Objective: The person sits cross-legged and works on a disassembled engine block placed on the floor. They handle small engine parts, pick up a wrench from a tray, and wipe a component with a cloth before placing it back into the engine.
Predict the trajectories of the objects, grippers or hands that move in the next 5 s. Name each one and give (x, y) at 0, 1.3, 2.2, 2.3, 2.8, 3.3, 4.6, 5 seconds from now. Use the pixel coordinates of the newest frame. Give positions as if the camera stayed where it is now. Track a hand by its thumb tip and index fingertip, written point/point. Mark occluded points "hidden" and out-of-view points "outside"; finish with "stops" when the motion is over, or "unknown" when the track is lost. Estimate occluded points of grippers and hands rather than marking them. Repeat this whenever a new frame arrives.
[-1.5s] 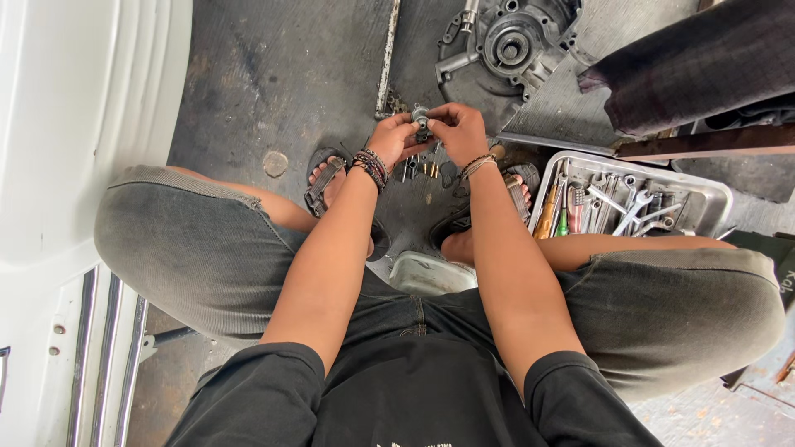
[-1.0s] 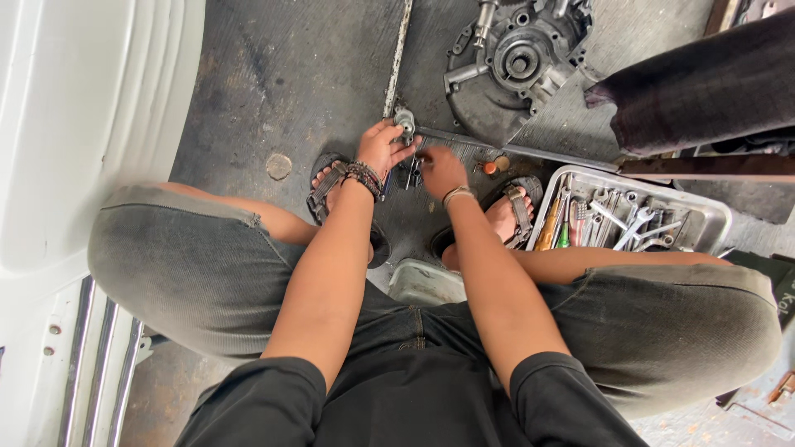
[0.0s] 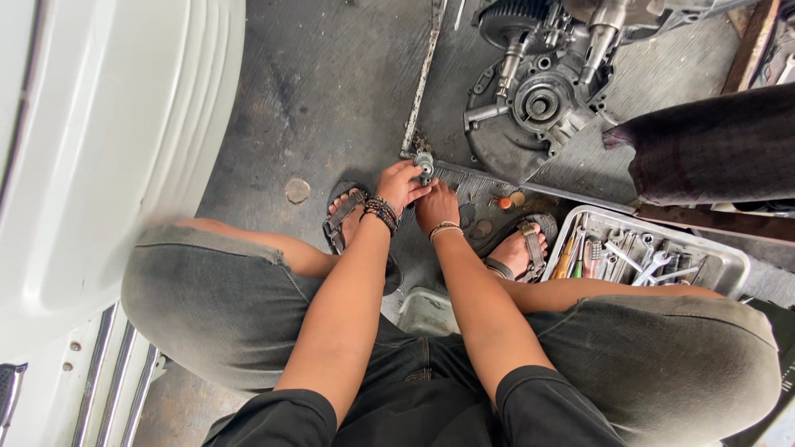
small silver metal engine part: (424, 165) (489, 162) (517, 146) (523, 146) (531, 143) stops
left hand: (423, 168)/(423, 162) (488, 162)/(488, 159) (514, 148)/(514, 143) (516, 146)/(516, 140) (528, 141)/(524, 134) (525, 141)/(525, 134) (522, 144)/(519, 136) (532, 148)/(521, 140)
right hand: (419, 200)/(425, 194) (512, 180)/(513, 170) (544, 155)/(547, 150) (553, 155)/(551, 148) (553, 150)/(552, 140) (548, 150)/(548, 140) stops

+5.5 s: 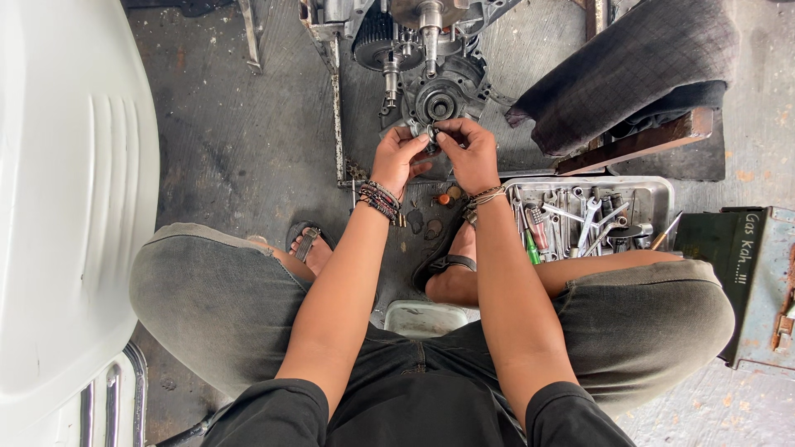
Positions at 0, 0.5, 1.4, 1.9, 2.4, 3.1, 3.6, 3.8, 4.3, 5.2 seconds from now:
left hand: (429, 135)/(418, 133) (427, 134)/(418, 133) (425, 138)/(416, 133) (429, 145)/(421, 135) (419, 143)/(412, 136) (431, 149)/(417, 137) (430, 147)/(415, 135) (428, 149)/(418, 136) stops
right hand: (439, 133)/(438, 124) (440, 132)/(438, 124) (442, 130)/(440, 133) (445, 129)/(441, 148) (445, 138)/(439, 145) (442, 142)/(439, 142) (439, 144)/(438, 142) (440, 144)/(439, 143) (442, 146)/(438, 148) (440, 148)/(435, 151)

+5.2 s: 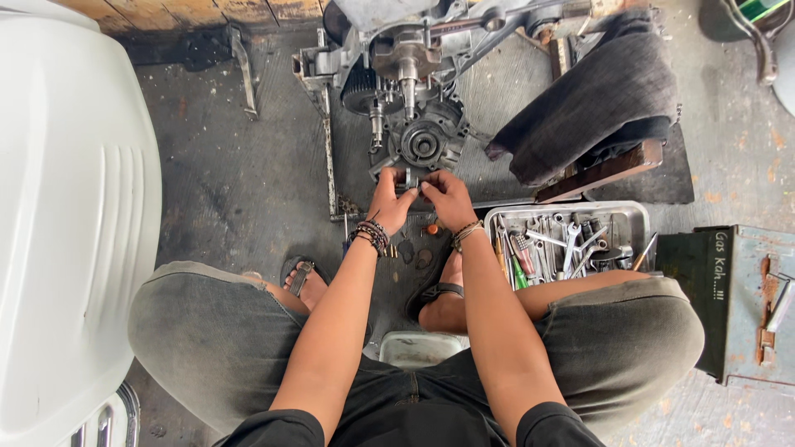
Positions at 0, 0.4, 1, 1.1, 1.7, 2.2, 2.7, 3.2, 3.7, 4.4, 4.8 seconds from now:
right hand: (425, 181)/(421, 184) (430, 179)/(423, 190) (431, 176)/(425, 185) (427, 180)/(424, 186) (432, 178)/(426, 192) (444, 168)/(427, 184) (429, 177)/(424, 191) (452, 168)/(436, 187) (427, 181)/(424, 187) stops

